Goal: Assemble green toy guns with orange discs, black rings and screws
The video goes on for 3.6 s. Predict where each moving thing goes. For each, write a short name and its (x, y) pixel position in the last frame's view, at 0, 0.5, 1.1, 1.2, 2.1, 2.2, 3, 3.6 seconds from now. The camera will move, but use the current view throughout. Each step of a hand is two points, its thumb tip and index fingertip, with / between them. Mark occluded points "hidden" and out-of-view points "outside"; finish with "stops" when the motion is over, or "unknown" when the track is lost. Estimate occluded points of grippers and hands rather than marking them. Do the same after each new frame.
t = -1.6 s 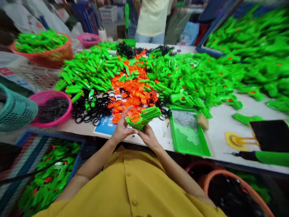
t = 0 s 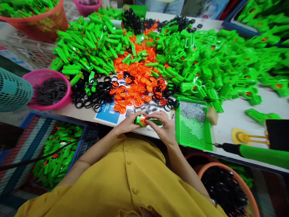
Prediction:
green toy gun with orange disc: (146, 121) (146, 119) (143, 118) (142, 119) (143, 120) (143, 120) (140, 120) (131, 109)
left hand: (145, 126)/(147, 116) (147, 126)/(148, 115) (143, 126)/(145, 115) (143, 125)/(145, 115) (143, 124)/(145, 115) (143, 126)/(145, 115) (139, 125)/(139, 116) (132, 116)/(128, 107)
right hand: (146, 119)/(146, 116) (147, 119)/(147, 110) (145, 118)/(142, 107) (144, 118)/(142, 106) (144, 118)/(142, 108) (143, 119)/(141, 110) (169, 111)/(168, 112) (162, 120)/(160, 117)

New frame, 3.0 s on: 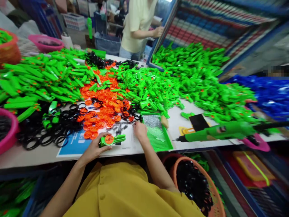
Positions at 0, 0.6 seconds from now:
green toy gun with orange disc: (112, 140) (102, 131)
left hand: (112, 145)/(111, 135) (104, 137)/(99, 129)
right hand: (135, 124)/(135, 126) (131, 134)/(129, 131)

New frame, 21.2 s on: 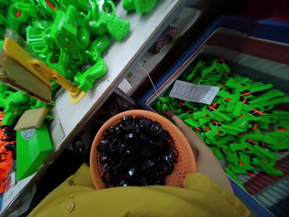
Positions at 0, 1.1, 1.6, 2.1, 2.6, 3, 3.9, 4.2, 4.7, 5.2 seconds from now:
bunch of green toy gun bodies: hidden (184, 99) (160, 94) (92, 78) hidden hidden hidden hidden hidden hidden

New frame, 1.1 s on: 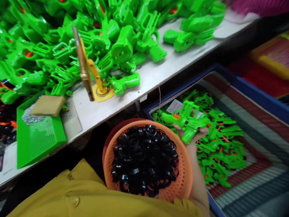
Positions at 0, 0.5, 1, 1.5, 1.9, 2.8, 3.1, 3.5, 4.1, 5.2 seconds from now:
bunch of green toy gun bodies: (186, 119) (178, 115) (157, 102) hidden hidden hidden hidden hidden hidden hidden

